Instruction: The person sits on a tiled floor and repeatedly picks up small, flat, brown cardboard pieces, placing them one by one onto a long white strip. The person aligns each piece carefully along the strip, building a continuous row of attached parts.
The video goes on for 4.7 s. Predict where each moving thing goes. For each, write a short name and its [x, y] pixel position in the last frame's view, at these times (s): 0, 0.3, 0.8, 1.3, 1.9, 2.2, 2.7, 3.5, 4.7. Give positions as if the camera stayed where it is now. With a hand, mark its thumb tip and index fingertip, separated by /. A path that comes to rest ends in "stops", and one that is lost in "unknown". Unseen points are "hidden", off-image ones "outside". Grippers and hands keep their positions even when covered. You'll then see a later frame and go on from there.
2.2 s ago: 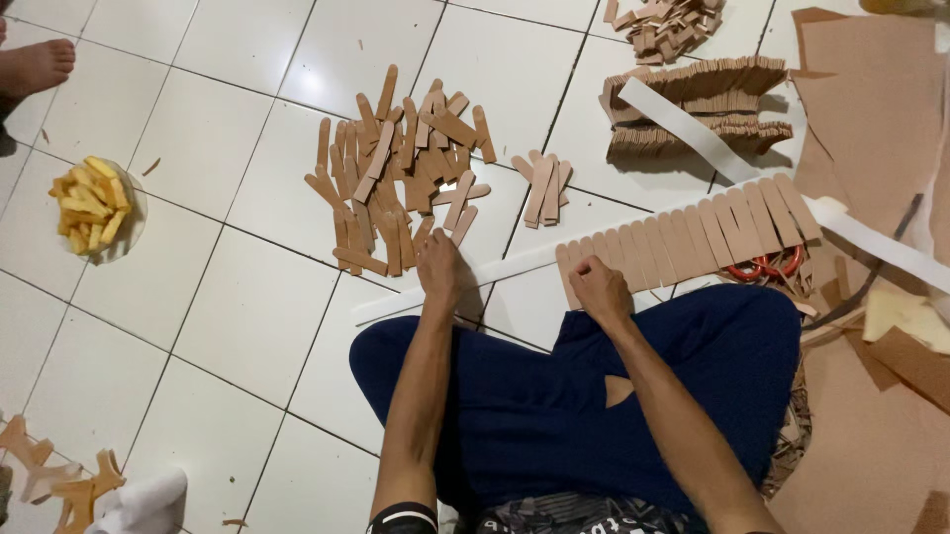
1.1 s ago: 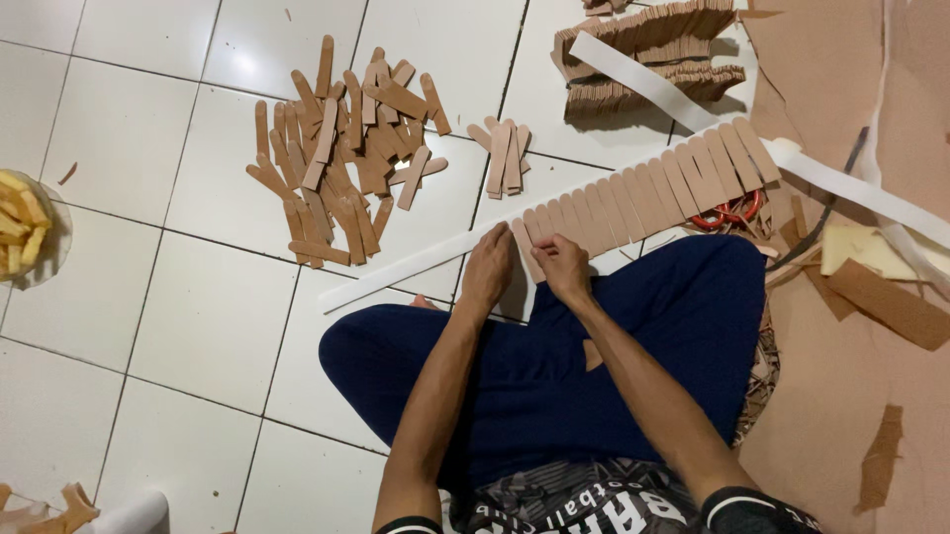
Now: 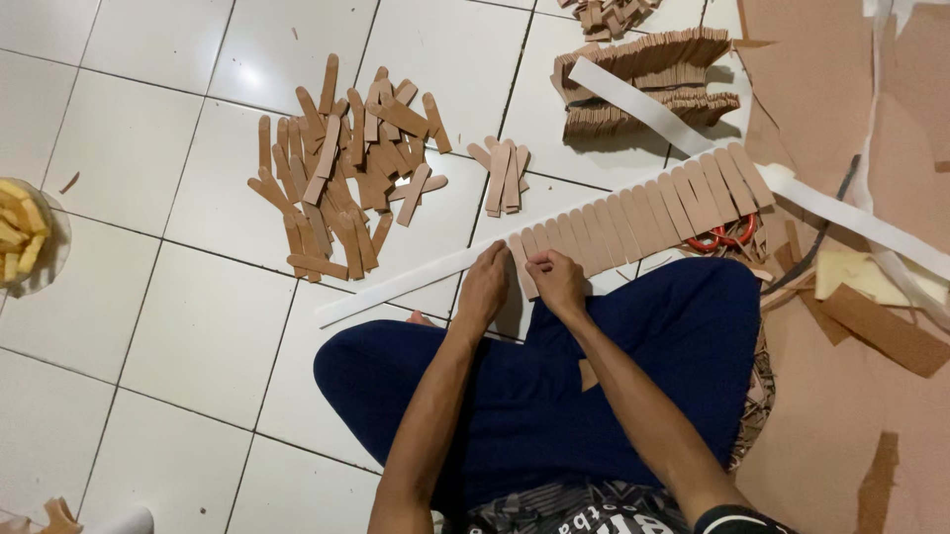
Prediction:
long white strip: [534, 228] [535, 226] [530, 229] [530, 229] [532, 249] [528, 241] [527, 235] [529, 231] [530, 219]
brown round-tipped cardboard piece: [413, 194] [413, 194] [415, 183] [417, 194] [566, 274] [543, 274] [504, 276] [509, 276] [506, 264]
brown round-tipped cardboard piece: [420, 187] [420, 187] [420, 187] [420, 200] [410, 204] [410, 204] [410, 204] [410, 204] [473, 166]
left hand: [500, 271]/[505, 248] [509, 272]/[515, 241] [415, 190]/[406, 169] [408, 207]/[401, 209] [492, 279]/[494, 257] [486, 277]/[483, 247] [478, 276]/[483, 258] [481, 276]/[493, 249] [477, 172]/[464, 161]
right hand: [527, 262]/[532, 260] [527, 259]/[533, 257] [525, 269]/[537, 265] [515, 260]/[524, 257] [552, 274]/[560, 260] [536, 276]/[540, 268] [506, 275]/[512, 271] [508, 270]/[515, 269] [503, 265]/[516, 265]

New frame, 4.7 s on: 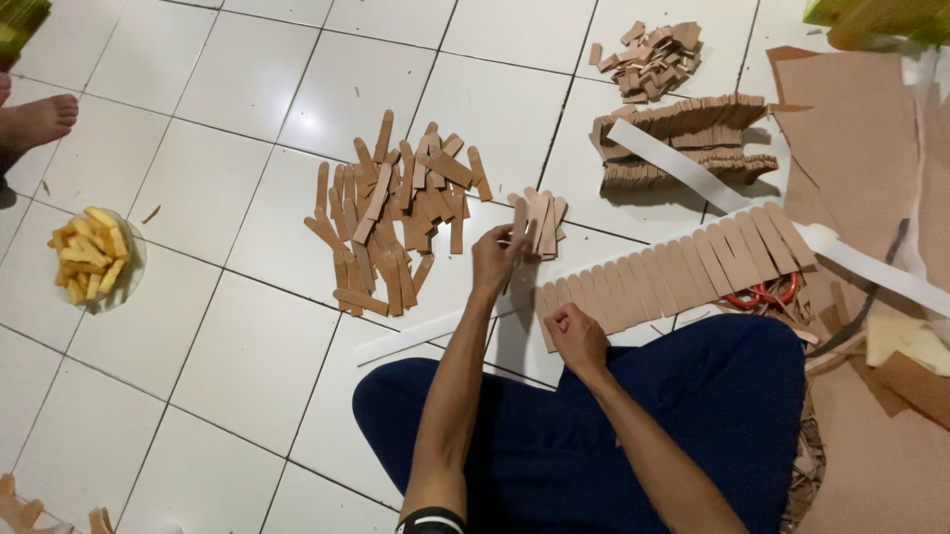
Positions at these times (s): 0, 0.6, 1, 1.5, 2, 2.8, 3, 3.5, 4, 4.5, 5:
brown round-tipped cardboard piece: [518, 224] [474, 249] [480, 260] stops
brown round-tipped cardboard piece: hidden hidden hidden hidden hidden hidden [400, 288] [557, 313] [589, 319] [561, 332] [538, 333]
brown round-tipped cardboard piece: hidden hidden hidden hidden hidden hidden hidden [514, 308] [502, 245] stops
brown round-tipped cardboard piece: hidden hidden hidden hidden hidden hidden hidden [504, 307] [485, 243] stops
left hand: [526, 235]/[513, 224] [479, 260]/[464, 254] [436, 234]/[414, 216] [423, 237]/[404, 211] [357, 301]/[334, 274] [396, 289]/[380, 274] [421, 301]/[409, 296] [523, 333]/[524, 340] [510, 320]/[504, 303] [516, 326]/[519, 302] [507, 329]/[516, 314]
right hand: [546, 322]/[558, 323] [541, 317]/[552, 318] [540, 318]/[552, 318] [528, 312]/[540, 312] [533, 336]/[546, 333] [531, 337]/[545, 335] [537, 335]/[548, 334] [559, 323]/[560, 322] [580, 319]/[593, 307] [558, 337]/[562, 333] [543, 333]/[547, 329]

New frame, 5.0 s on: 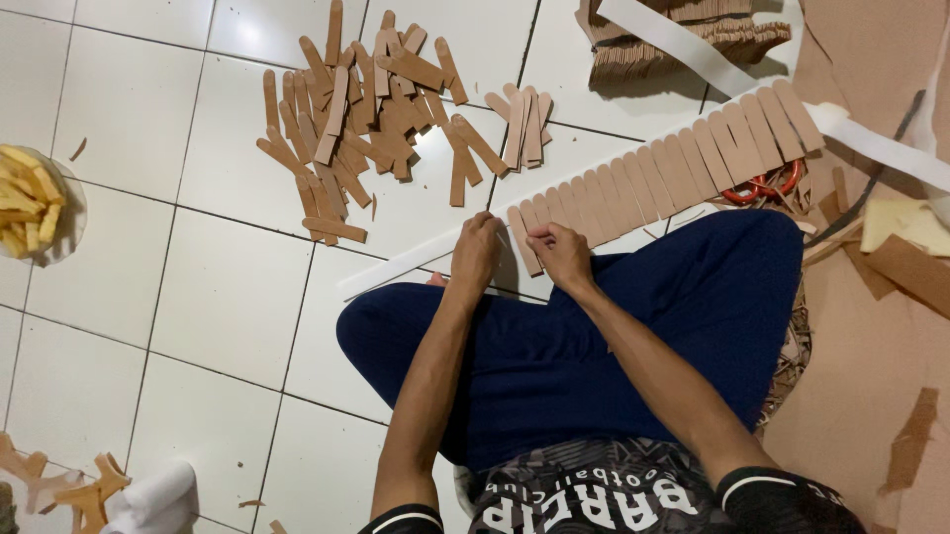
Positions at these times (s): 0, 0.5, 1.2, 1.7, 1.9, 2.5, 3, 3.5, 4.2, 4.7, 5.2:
long white strip: [558, 187] [555, 183] [553, 189] [541, 175] stops
brown round-tipped cardboard piece: [459, 175] [459, 175] [459, 175] [453, 160] [451, 156] [445, 147] [445, 145] [439, 151] [451, 148] [449, 157] [438, 157]
brown round-tipped cardboard piece: [479, 145] [479, 145] [479, 145] [458, 133] [454, 126] [491, 106] [454, 145] [499, 134] [473, 142] [467, 149] [473, 159]
brown round-tipped cardboard piece: [463, 154] [463, 154] [463, 154] [463, 154] [463, 154] [463, 154] [442, 142] [442, 155] hidden hidden [443, 149]
left hand: [491, 238]/[500, 221] [492, 235]/[498, 211] [499, 238]/[499, 210] [457, 196]/[451, 165] [455, 189]/[448, 161] [443, 158]/[433, 140] [442, 158]/[436, 157] [435, 171]/[430, 169] [455, 173]/[438, 166] [447, 160]/[453, 173] [442, 160]/[451, 172]
right hand: [529, 238]/[533, 234] [526, 235]/[533, 232] [528, 239]/[535, 238] [457, 152]/[465, 138] [444, 140]/[448, 116] [489, 119]/[492, 105] [455, 157]/[466, 156] [496, 154]/[508, 152] [460, 169]/[483, 156] [456, 174]/[474, 164] [451, 171]/[453, 179]

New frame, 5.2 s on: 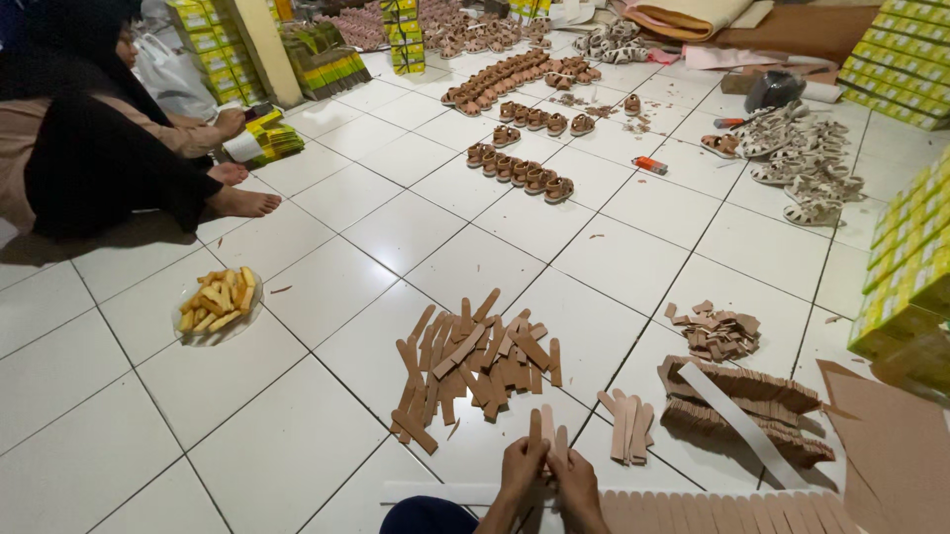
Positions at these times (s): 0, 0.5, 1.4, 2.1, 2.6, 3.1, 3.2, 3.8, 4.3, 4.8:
long white strip: [612, 494] [612, 494] [612, 494] [612, 494] [612, 494] [634, 524] [631, 527] [642, 517] [672, 503] [665, 496]
brown round-tipped cardboard piece: [534, 435] [531, 429] [553, 453] [541, 434] [584, 435] outside outside [714, 525] [740, 517] outside
brown round-tipped cardboard piece: [560, 451] [591, 488] outside outside stops
left hand: [544, 438]/[545, 451] [546, 439]/[542, 447] [562, 469]/[541, 448] [536, 442]/[529, 432] [586, 445]/[572, 433] [577, 529]/[581, 513] outside/[579, 518] [587, 528]/[587, 503] [595, 527]/[605, 506] [590, 513]/[598, 499]
right hand: [549, 450]/[545, 458] [591, 473]/[579, 478] outside outside outside outside [685, 525]/[686, 532] [755, 525]/outside [740, 525]/[741, 517] outside

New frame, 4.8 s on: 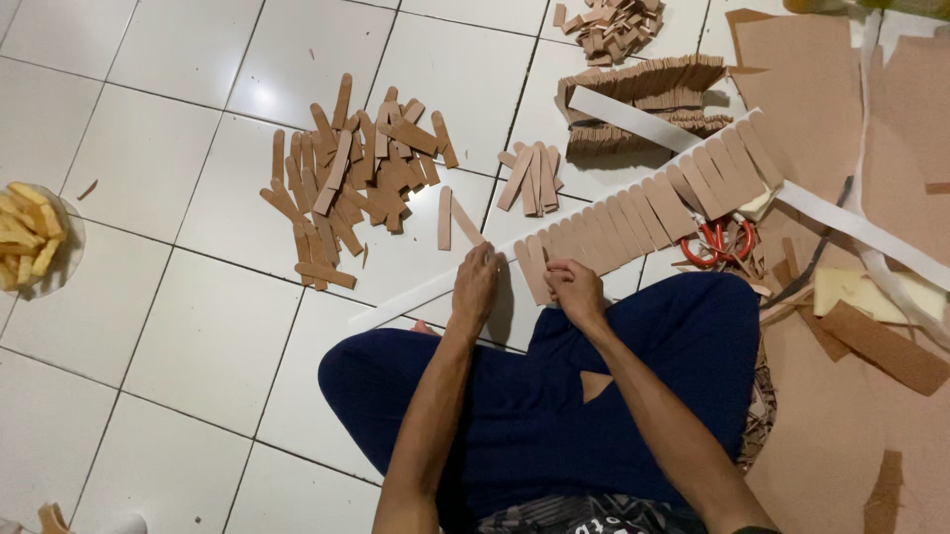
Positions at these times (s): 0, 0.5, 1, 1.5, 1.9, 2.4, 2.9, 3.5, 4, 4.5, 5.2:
brown round-tipped cardboard piece: [551, 270] [520, 272] stops
brown round-tipped cardboard piece: [444, 218] [444, 218] [444, 218] [444, 218] [444, 218] [456, 218] [539, 281] [510, 283] stops
left hand: [494, 268]/[499, 252] [491, 271]/[499, 254] [491, 270]/[499, 252] [492, 270]/[502, 249] [505, 251]/[496, 246] [454, 231]/[451, 227] [478, 273]/[477, 267] [482, 280]/[486, 271] [480, 281]/[485, 271] [486, 284]/[494, 257] [490, 271]/[490, 253]
right hand: [543, 270]/[546, 268] [523, 273]/[528, 270] [524, 273]/[529, 271] [524, 270]/[528, 270] [522, 276]/[535, 279] [519, 263]/[523, 264] [533, 275]/[534, 268] [512, 278]/[515, 273] [512, 278]/[517, 274] [512, 276]/[516, 273] [515, 278]/[529, 270]

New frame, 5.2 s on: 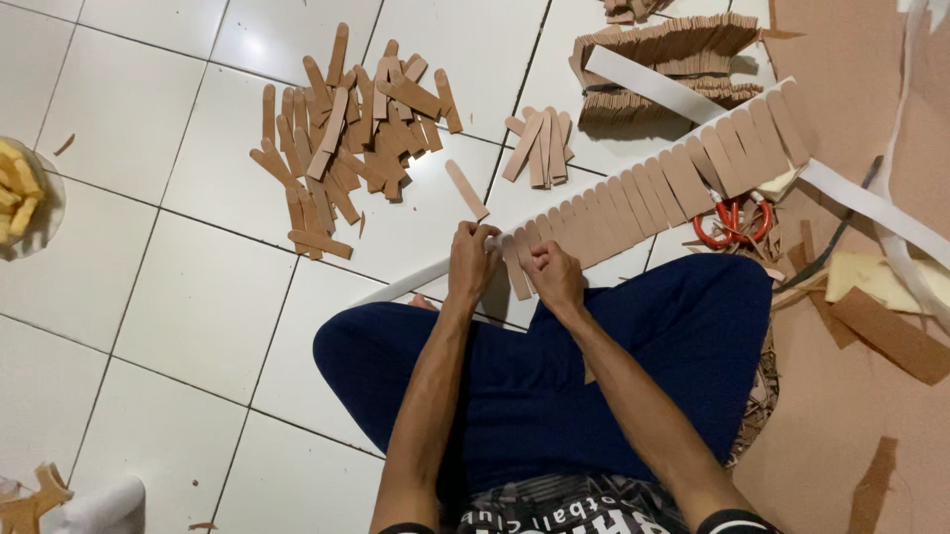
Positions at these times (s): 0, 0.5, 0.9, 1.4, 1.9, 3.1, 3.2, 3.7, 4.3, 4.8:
long white strip: [573, 199] [579, 195] [586, 187] [587, 199] [591, 193] [592, 188] [591, 187] [592, 185] [591, 189] [572, 170]
brown round-tipped cardboard piece: [466, 190] [466, 190] [483, 181] [563, 235] [516, 266] [518, 262] [517, 262] [517, 261] [514, 262] [499, 248]
left hand: [494, 250]/[495, 231] [502, 231]/[498, 225] [479, 193]/[473, 182] [497, 288]/[495, 254] [495, 271]/[498, 248] [497, 270]/[498, 244] [496, 269]/[499, 241] [497, 267]/[508, 235] [497, 262]/[501, 233] [364, 176]/[359, 170]
right hand: [521, 257]/[535, 249] [524, 256]/[539, 246] [527, 244]/[538, 239] [564, 243]/[564, 231] [523, 267]/[526, 261] [524, 263]/[528, 259] [524, 263]/[528, 259] [521, 260]/[527, 258] [515, 264]/[529, 265] [502, 251]/[517, 253]

